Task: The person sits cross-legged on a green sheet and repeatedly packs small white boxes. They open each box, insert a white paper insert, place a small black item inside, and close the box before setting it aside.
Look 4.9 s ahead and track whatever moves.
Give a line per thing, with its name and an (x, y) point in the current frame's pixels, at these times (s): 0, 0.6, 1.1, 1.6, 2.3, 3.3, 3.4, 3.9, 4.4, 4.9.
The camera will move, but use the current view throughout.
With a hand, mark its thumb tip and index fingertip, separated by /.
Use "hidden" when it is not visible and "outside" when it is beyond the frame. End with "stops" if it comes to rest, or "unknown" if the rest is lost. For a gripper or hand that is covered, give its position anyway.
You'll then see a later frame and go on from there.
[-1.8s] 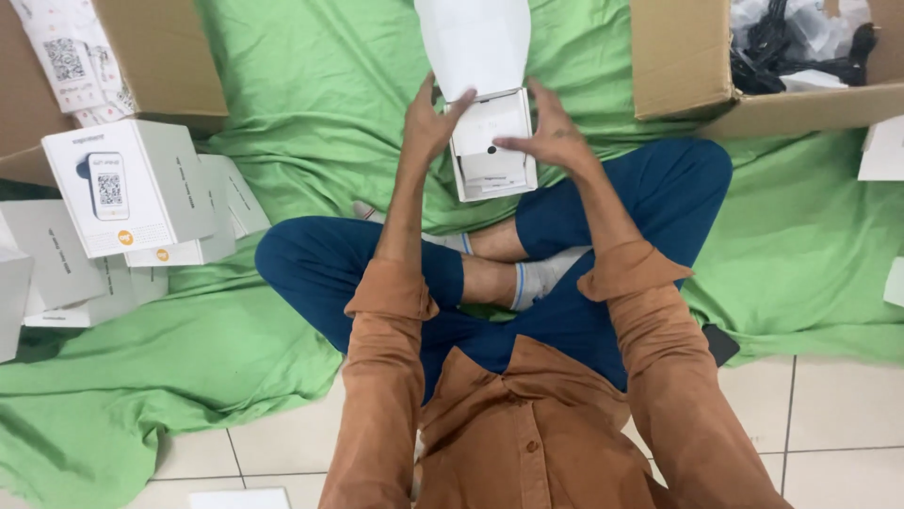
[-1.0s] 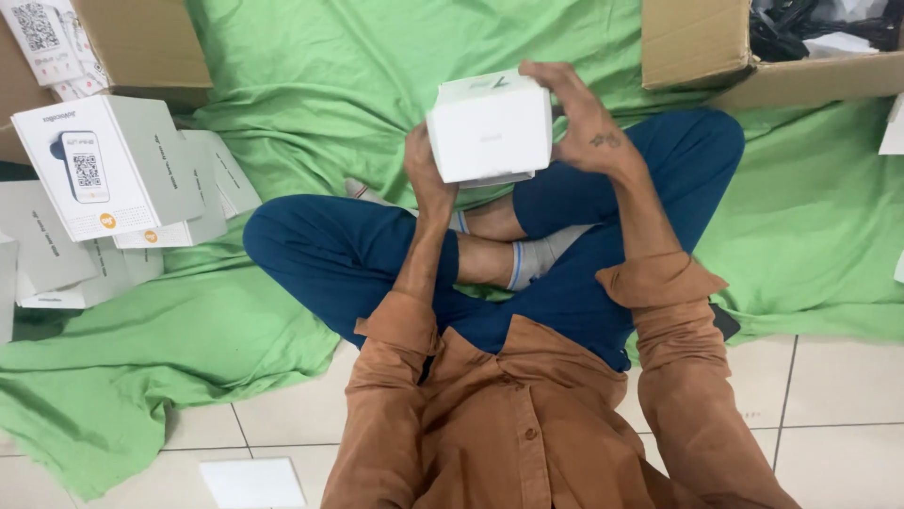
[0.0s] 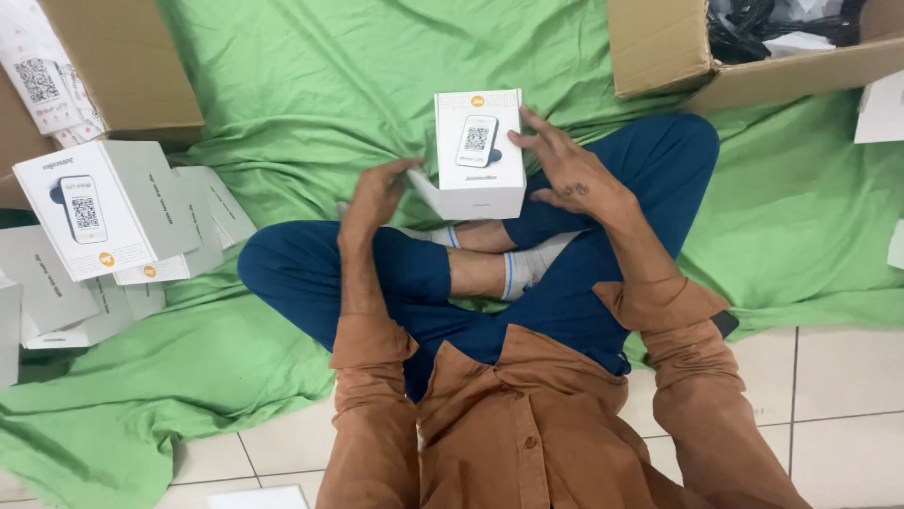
white product box with QR picture: (479, 153) (463, 154) (458, 136) (444, 88) (433, 75) (854, 197) (864, 154) hidden hidden hidden
white product box with QR picture: (105, 209) (105, 209) (105, 209) (105, 209) (105, 209) (105, 209) (105, 209) (105, 209) (125, 278) (356, 152)
left hand: (408, 176)/(420, 148) (422, 155)/(421, 150) (424, 155)/(412, 141) (412, 113)/(386, 68) (410, 109)/(381, 68) (831, 171)/(833, 170) (793, 173)/(856, 163) (477, 237)/(466, 192) (91, 295)/(55, 305) (336, 192)/(263, 185)
right hand: (533, 192)/(510, 125) (486, 200)/(512, 154) (470, 173)/(497, 129) (487, 100)/(486, 45) (463, 91)/(476, 47) unknown

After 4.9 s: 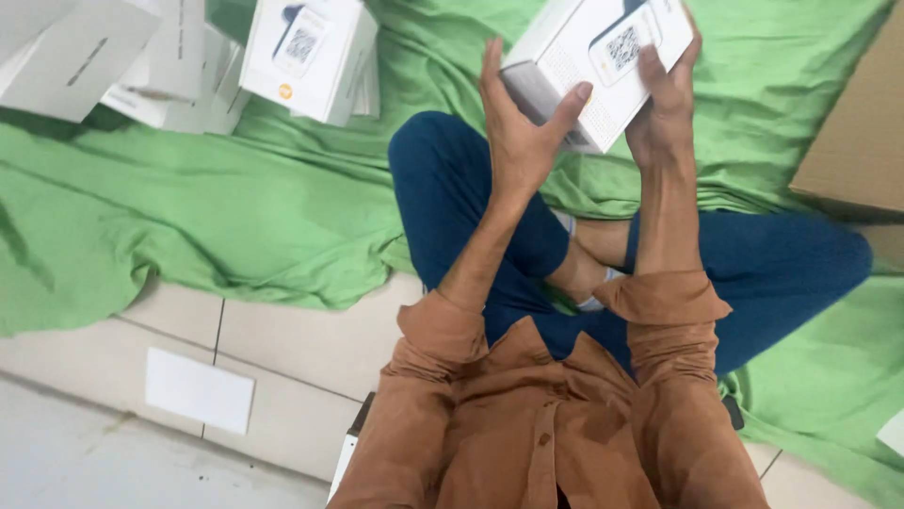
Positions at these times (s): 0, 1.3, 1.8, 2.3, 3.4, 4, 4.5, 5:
white product box with QR picture: (600, 68) (643, 151) (651, 120) (650, 135) (672, 141) (680, 139) (783, 132) (783, 132)
black cable in translucent bag: hidden hidden hidden hidden (642, 120) (775, 169) hidden hidden
left hand: (583, 89)/(500, 46) (639, 79)/(633, 83) (554, 43)/(573, 37) (622, 149)/(624, 108) (630, 137)/(631, 121) (636, 166)/(680, 81) unknown
right hand: (652, 44)/(667, 13) (681, 187)/(667, 165) (647, 129)/(667, 83) (642, 146)/(679, 109) (661, 130)/(679, 98) (751, 178)/(797, 166) unknown

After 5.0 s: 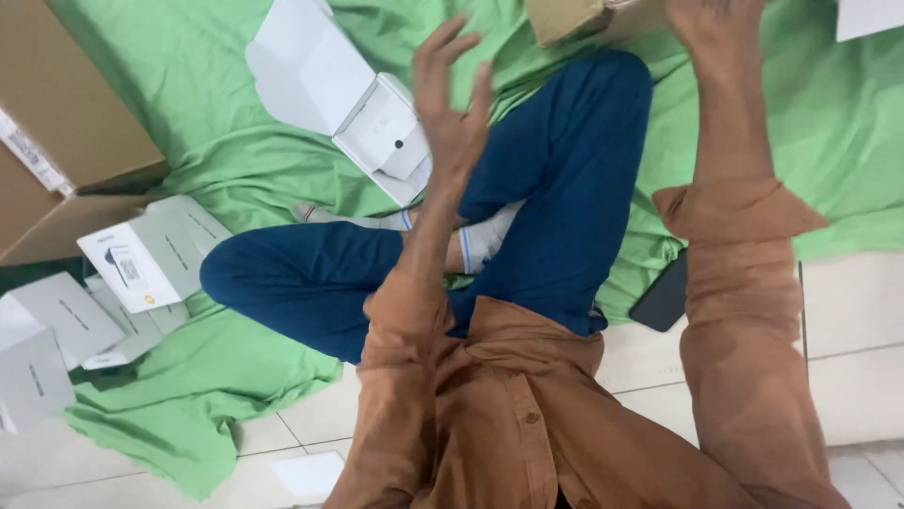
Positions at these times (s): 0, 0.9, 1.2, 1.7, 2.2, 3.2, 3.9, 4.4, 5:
white product box with QR picture: (381, 134) (315, 141) (322, 144) (324, 142) (324, 145) (346, 132) (294, 118) (307, 135) (295, 119)
left hand: (480, 71)/(469, 46) (316, 142)/(300, 126) (323, 141)/(292, 111) (323, 143)/(297, 110) (329, 143)/(303, 111) (331, 149)/(311, 122) (282, 132)/(265, 102) (289, 146)/(276, 110) (282, 137)/(263, 102)

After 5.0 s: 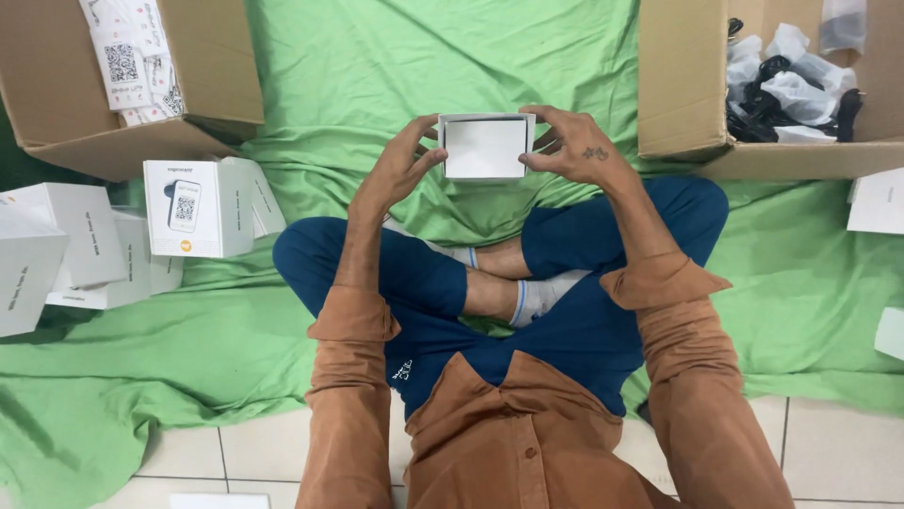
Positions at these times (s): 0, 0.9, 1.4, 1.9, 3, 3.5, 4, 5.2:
white product box with QR picture: (486, 147) (475, 155) (477, 155) (474, 156) outside hidden hidden hidden
white product box with QR picture: (198, 208) (198, 208) (198, 208) (198, 208) (198, 208) (198, 208) (198, 208) (483, 216)
left hand: (447, 154)/(440, 116) (438, 165)/(428, 136) (440, 164)/(430, 123) (453, 171)/(437, 138) unknown
right hand: (521, 163)/(521, 112) (510, 134)/(511, 122) (506, 139)/(511, 124) (497, 195)/(503, 124) outside unknown

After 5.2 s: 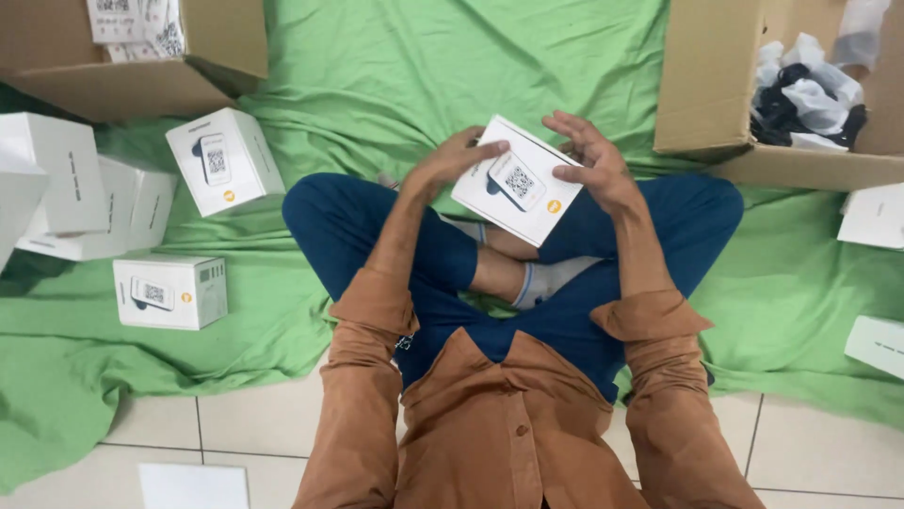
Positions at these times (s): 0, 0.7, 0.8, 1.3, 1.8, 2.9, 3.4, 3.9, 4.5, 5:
white product box with QR picture: (517, 181) (532, 136) (530, 141) (528, 146) (522, 150) (509, 134) stops
black cable in translucent bag: hidden hidden hidden hidden hidden (498, 138) hidden hidden (497, 115) (635, 68)
left hand: (501, 141)/(489, 130) (510, 168)/(496, 169) (503, 178)/(494, 172) (533, 216)/(529, 183) (540, 206)/(531, 179) (497, 126)/(501, 123) (489, 128)/(491, 133) (494, 125)/(496, 126) (478, 129)/(485, 90) (601, 56)/(598, 42)
right hand: (557, 172)/(558, 117) (569, 133)/(581, 112) (572, 126)/(590, 97) (558, 181)/(577, 132) (614, 88)/(631, 71) (508, 165)/(510, 148) (511, 140)/(511, 139) (501, 139)/(511, 129) (498, 131)/(504, 123) (680, 74)/(660, 66)

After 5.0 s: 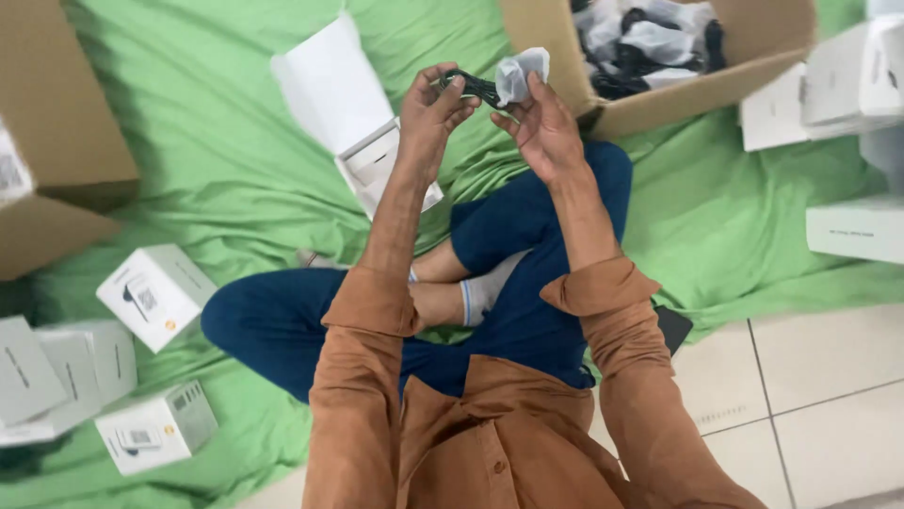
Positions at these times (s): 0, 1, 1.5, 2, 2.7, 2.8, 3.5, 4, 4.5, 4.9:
black cable in translucent bag: (501, 81) (652, 49) stops
left hand: (462, 81)/(458, 67) (403, 176)/(359, 160) (392, 178)/(336, 140) (392, 180)/(337, 132) (411, 106)/(428, 104) (448, 82)/(468, 87) (375, 115)/(352, 99) (318, 125)/(320, 116) (360, 170)/(337, 146) (376, 176)/(350, 143)
right hand: (538, 79)/(520, 74) (492, 166)/(495, 106) (406, 180)/(418, 105) (428, 166)/(440, 140) (471, 103)/(473, 94) (521, 76)/(531, 70) (427, 86)/(455, 66) (378, 92)/(392, 112) (405, 165)/(406, 116) (422, 182)/(408, 132)

